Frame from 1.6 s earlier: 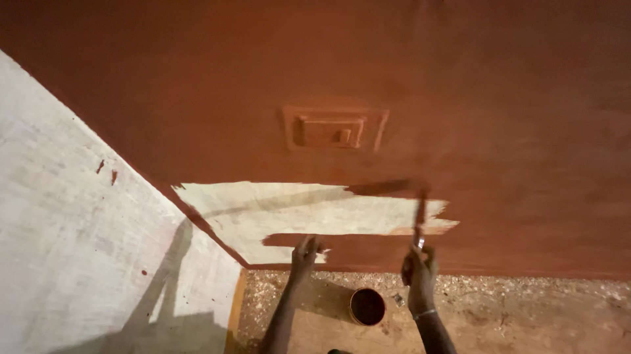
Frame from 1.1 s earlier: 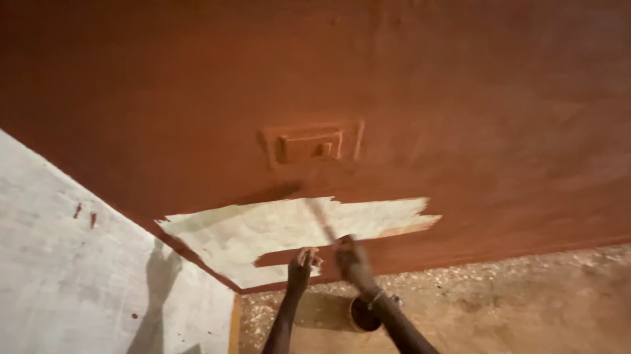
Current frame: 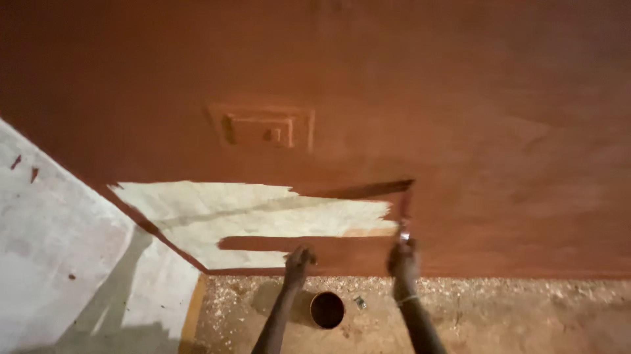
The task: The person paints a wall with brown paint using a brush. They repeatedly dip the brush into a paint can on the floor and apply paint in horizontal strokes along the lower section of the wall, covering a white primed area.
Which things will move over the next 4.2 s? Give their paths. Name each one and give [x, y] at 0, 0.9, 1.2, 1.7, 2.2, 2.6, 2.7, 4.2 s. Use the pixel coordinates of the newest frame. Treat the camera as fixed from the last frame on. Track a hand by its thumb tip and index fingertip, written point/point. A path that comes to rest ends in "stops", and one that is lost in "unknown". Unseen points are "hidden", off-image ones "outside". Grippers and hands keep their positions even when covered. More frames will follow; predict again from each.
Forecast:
wide flat paintbrush: [404, 218] [360, 337] [344, 314] [349, 314] [345, 306] [360, 316] stops
left hand: [310, 248]/[315, 250] outside [319, 352]/[315, 336] [311, 332]/[320, 314] [313, 327]/[324, 311] [310, 326]/[321, 312] [310, 325]/[321, 312] [314, 332]/[304, 313]
right hand: [401, 240]/[397, 243] [372, 346]/[377, 344] [350, 323]/[357, 327] [350, 320]/[351, 323] [352, 317]/[350, 311] [370, 330]/[368, 323] [370, 331]/[370, 326] [370, 353]/outside

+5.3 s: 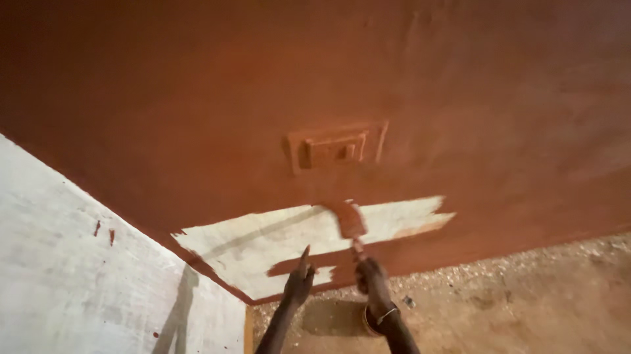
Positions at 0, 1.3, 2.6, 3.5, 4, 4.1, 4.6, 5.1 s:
wide flat paintbrush: [353, 230] [304, 243] [362, 230] [293, 241] [367, 234] [345, 233] [346, 235] [272, 249]
left hand: [315, 266]/[306, 246] [305, 254]/[303, 247] [296, 257]/[295, 244] [292, 259]/[292, 247] [289, 260]/[287, 248] [288, 261]/[288, 250] [281, 264]/[283, 253] [283, 265]/[285, 255]
right hand: [362, 263]/[356, 266] [320, 270]/[320, 271] [363, 257]/[354, 257] [310, 266]/[305, 266] [361, 258]/[357, 260] [348, 257]/[339, 268] [349, 267]/[344, 262] [289, 274]/[289, 276]

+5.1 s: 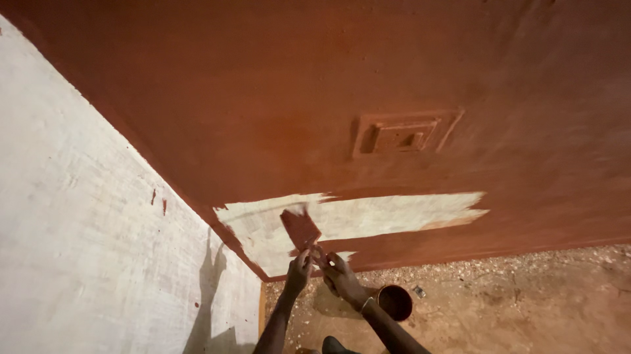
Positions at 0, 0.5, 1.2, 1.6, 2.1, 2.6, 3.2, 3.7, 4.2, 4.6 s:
wide flat paintbrush: [306, 236] [384, 221] [405, 228] [371, 223] [382, 219] [448, 223] [352, 225] [313, 233] [444, 218] [406, 219]
left hand: [312, 252]/[313, 242] [316, 253]/[319, 243] [325, 253]/[326, 243] [340, 251]/[340, 241] [356, 248]/[356, 239] [348, 250]/[345, 237] [330, 260]/[329, 246] [329, 247]/[340, 240] [356, 245]/[354, 232] [380, 248]/[377, 237]
right hand: [324, 262]/[322, 263] [378, 253]/[374, 243] [404, 263]/[402, 254] [386, 257]/[386, 250] [393, 253]/[397, 245] [438, 249]/[442, 244] [366, 257]/[364, 251] [332, 269]/[333, 259] [435, 246]/[437, 242] [422, 251]/[422, 243]

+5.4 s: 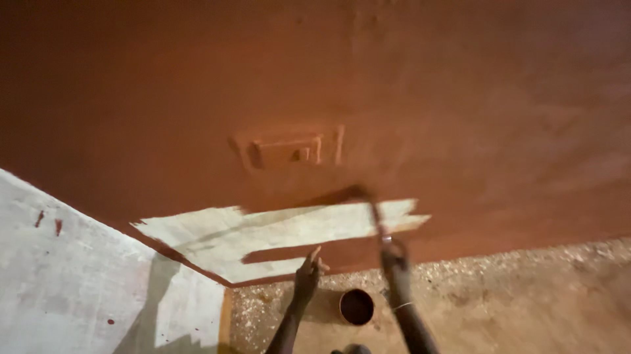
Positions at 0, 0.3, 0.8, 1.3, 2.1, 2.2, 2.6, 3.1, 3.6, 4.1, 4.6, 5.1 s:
wide flat paintbrush: [378, 219] [381, 218] [429, 214] [374, 259] [356, 290] [354, 290] [356, 290] [373, 296] [382, 301] [384, 297] [379, 296] [373, 300]
left hand: [321, 259]/[319, 246] [320, 261]/[320, 247] [321, 272]/[317, 256] [359, 311]/[353, 303] [342, 320]/[336, 308] [341, 320]/[338, 303] [338, 316]/[340, 298] [330, 315]/[340, 299] [333, 315]/[341, 298] [336, 316]/[342, 298] [324, 321]/[322, 322] [304, 326]/[312, 345]
right hand: [385, 251]/[388, 244] [384, 243]/[385, 240] [431, 238]/[434, 235] [395, 288]/[395, 279] [366, 300]/[364, 293] [360, 294]/[360, 292] [361, 292]/[360, 290] [388, 310]/[383, 303] [396, 315]/[396, 312] [400, 312]/[399, 317] [391, 319]/[392, 320] [388, 332]/[383, 334]

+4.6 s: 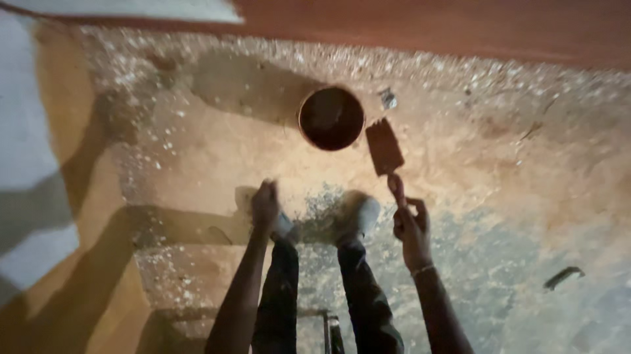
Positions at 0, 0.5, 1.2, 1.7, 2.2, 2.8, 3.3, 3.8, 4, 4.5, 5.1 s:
wide flat paintbrush: [387, 159] [396, 203] hidden hidden hidden hidden hidden hidden hidden hidden hidden
left hand: [274, 182]/[272, 181] [214, 221]/[233, 256] outside outside outside outside outside outside outside outside outside
right hand: [403, 206]/[402, 205] [418, 284]/[402, 279] unknown

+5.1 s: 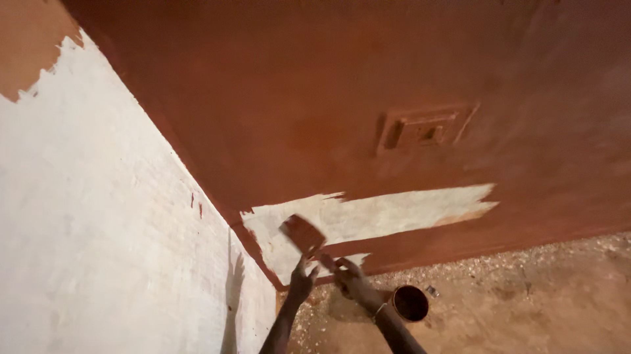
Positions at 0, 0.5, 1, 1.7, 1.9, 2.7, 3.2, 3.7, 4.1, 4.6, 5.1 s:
wide flat paintbrush: [309, 241] [335, 223] [386, 221] [349, 228] [365, 224] [330, 226] [344, 225] [287, 236] [373, 224] [306, 234] [269, 248]
left hand: [319, 263]/[311, 245] [311, 256]/[304, 240] [313, 252]/[306, 237] [309, 259]/[306, 247] [312, 258]/[309, 247] [301, 255]/[298, 244] [300, 255]/[298, 245] [304, 254]/[302, 243] [305, 254]/[302, 244] [306, 258]/[303, 247] [299, 254]/[302, 245]
right hand: [336, 266]/[334, 267] [346, 252]/[343, 253] [387, 247]/[384, 250] [355, 258]/[353, 258] [363, 253]/[360, 258] [335, 256]/[331, 258] [348, 257]/[346, 255] [316, 262]/[312, 265] [367, 254]/[364, 254] [320, 264]/[316, 264] [287, 275]/[283, 272]

